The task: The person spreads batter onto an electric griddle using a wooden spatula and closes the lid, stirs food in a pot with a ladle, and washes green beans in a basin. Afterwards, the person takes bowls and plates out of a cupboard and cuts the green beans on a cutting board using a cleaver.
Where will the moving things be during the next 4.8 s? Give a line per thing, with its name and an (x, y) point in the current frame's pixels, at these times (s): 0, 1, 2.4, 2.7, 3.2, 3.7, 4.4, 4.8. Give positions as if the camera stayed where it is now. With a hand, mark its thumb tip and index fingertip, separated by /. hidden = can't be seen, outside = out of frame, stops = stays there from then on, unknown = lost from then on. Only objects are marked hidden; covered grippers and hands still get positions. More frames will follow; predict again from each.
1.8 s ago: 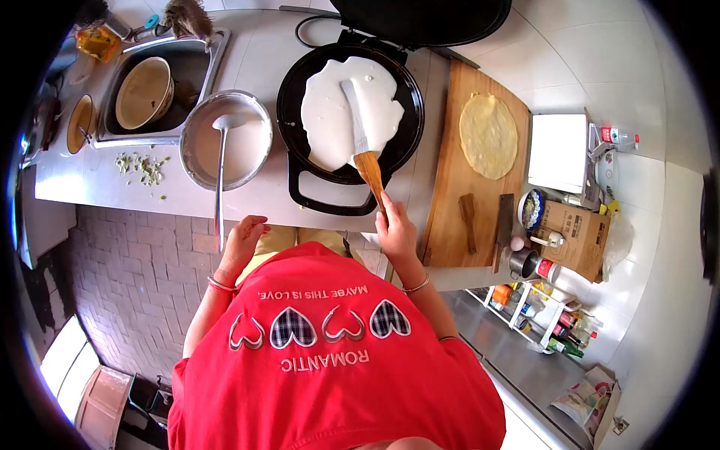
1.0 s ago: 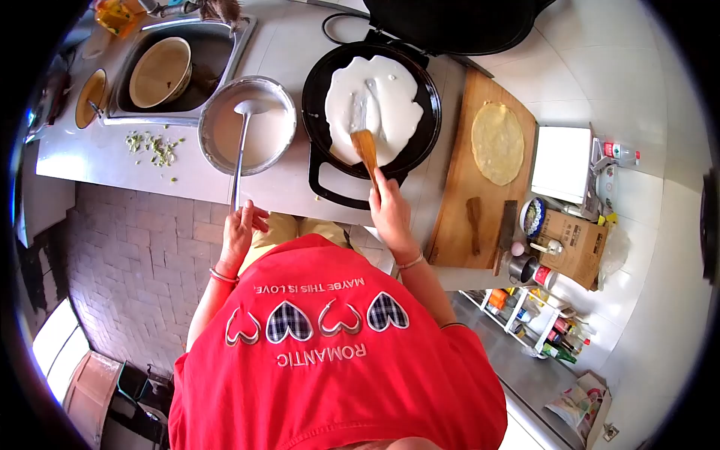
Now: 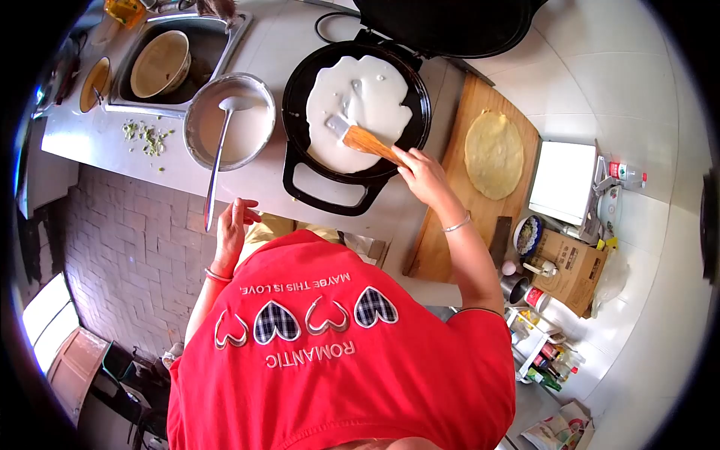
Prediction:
wooden spatula: (372, 145) (413, 128) (407, 91) (418, 74) (394, 113) (379, 99) (328, 67) (370, 78)
left hand: (238, 199)/(255, 206) (240, 195)/(257, 199) (216, 200)/(235, 202) (231, 189)/(246, 192) (295, 162)/(293, 170) (219, 158)/(230, 170) (191, 154)/(204, 163) (219, 140)/(230, 148)
right hand: (404, 168)/(397, 148) (450, 132)/(436, 123) (436, 76)/(424, 78) (458, 71)/(444, 67) (386, 145)/(389, 139) (365, 95)/(362, 90) (314, 73)/(308, 71) (356, 80)/(351, 75)

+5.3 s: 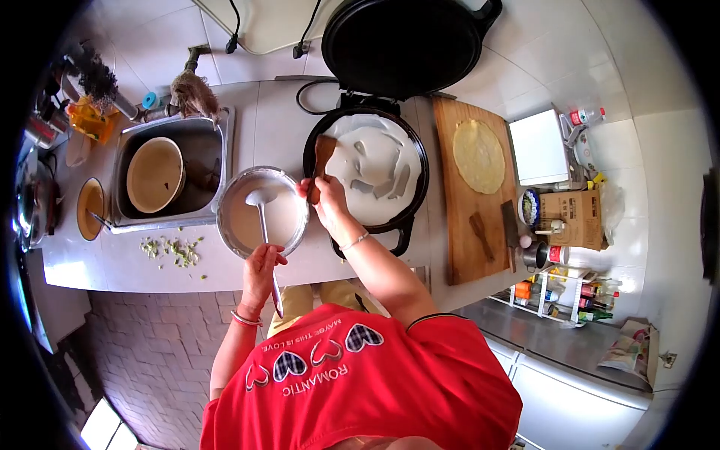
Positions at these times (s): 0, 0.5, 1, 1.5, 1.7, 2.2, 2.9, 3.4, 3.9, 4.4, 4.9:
wooden spatula: (321, 165) (358, 157) (341, 158) (344, 212) (362, 180) (358, 224) (382, 208) (319, 179) (343, 196) (324, 137) (336, 142)
left hand: (273, 248)/(282, 251) (286, 249)/(295, 252) (292, 243)/(299, 245) (309, 260)/(310, 260) (320, 258)/(321, 261) (327, 261)/(329, 257) (320, 268)/(322, 261) (232, 274)/(225, 269) (231, 250)/(230, 247) stops
right hand: (318, 176)/(310, 180) (353, 166)/(344, 166) (342, 170)/(336, 174) (356, 225)/(352, 224) (370, 195)/(364, 196) (373, 237)/(367, 237) (389, 185)/(391, 188) (313, 154)/(313, 157) (344, 169)/(345, 171) (336, 109)/(334, 111) (355, 119)/(354, 124)

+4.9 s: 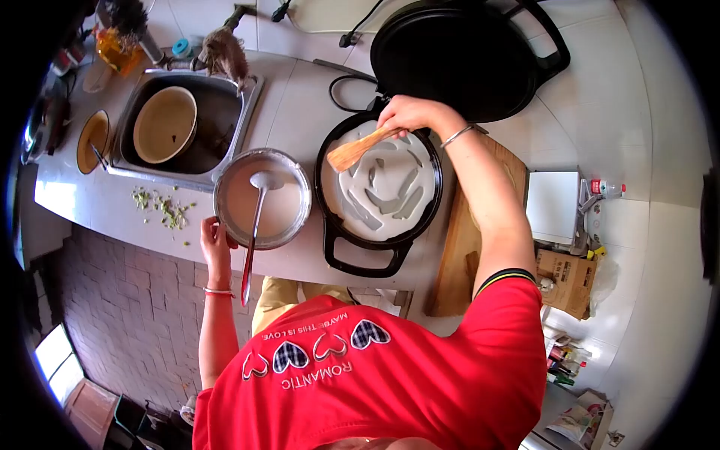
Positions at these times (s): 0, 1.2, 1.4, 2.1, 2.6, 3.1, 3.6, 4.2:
wooden spatula: (359, 147) (445, 188) (436, 222) (407, 186) (343, 235) (359, 161) (380, 171) (387, 239)
right hand: (385, 130)/(383, 134) (463, 203)/(459, 206) (443, 241)/(439, 244) (406, 199)/(397, 202) (351, 255)/(347, 260) (361, 174)/(357, 178) (387, 185)/(382, 190) (411, 250)/(407, 254)

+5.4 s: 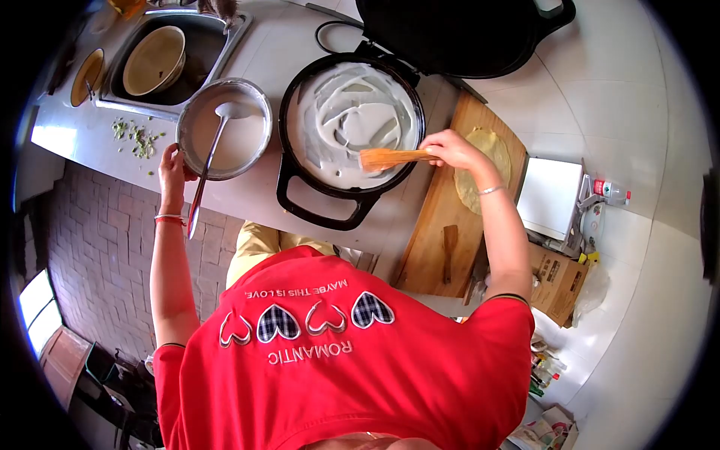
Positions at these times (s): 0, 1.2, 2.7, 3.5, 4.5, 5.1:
wooden spatula: (395, 157) (406, 113) (313, 163) (319, 132) (327, 145) (342, 175)
right hand: (427, 150)/(423, 154) (406, 85)/(409, 90) (314, 185)/(309, 187) (316, 153)/(311, 155) (337, 167)/(332, 169) (365, 193)/(360, 197)

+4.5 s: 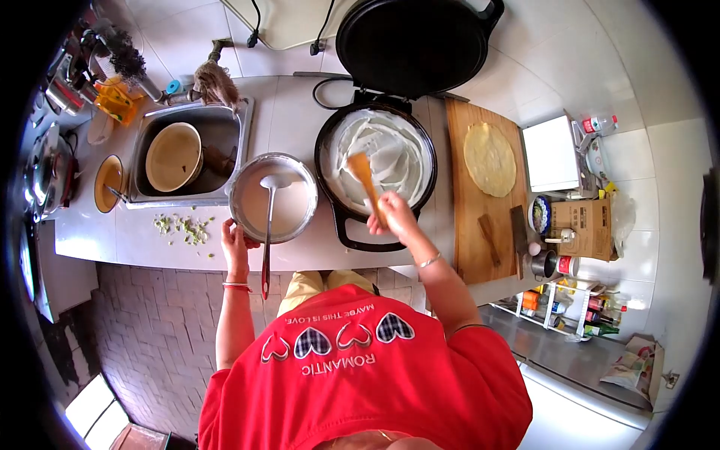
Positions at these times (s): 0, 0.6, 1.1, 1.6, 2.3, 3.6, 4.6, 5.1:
wooden spatula: (367, 184) (385, 204) (384, 164) (417, 162) (369, 138) (428, 170) (420, 199) (417, 181)
right hand: (381, 199)/(377, 201) (408, 212)/(405, 216) (408, 166)/(402, 169) (444, 156)/(441, 160) (371, 111)/(371, 114) (447, 184)/(446, 184) (425, 216)/(422, 219) (419, 196)/(413, 199)

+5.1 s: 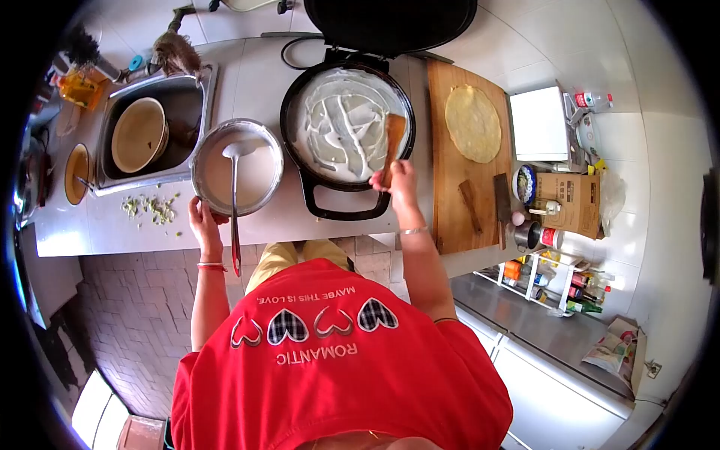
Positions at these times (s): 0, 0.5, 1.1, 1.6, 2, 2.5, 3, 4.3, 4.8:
wooden spatula: (393, 144) (326, 201) (357, 154) (361, 150) (396, 157) (361, 106) (304, 97) (404, 135) (376, 145)
right hand: (395, 160)/(389, 164) (338, 217)/(335, 221) (381, 159)/(377, 164) (391, 142)/(386, 147) (418, 141)/(418, 145) (383, 82)/(380, 83) (312, 70)/(311, 72) (417, 148)/(414, 153) (382, 161)/(377, 166)

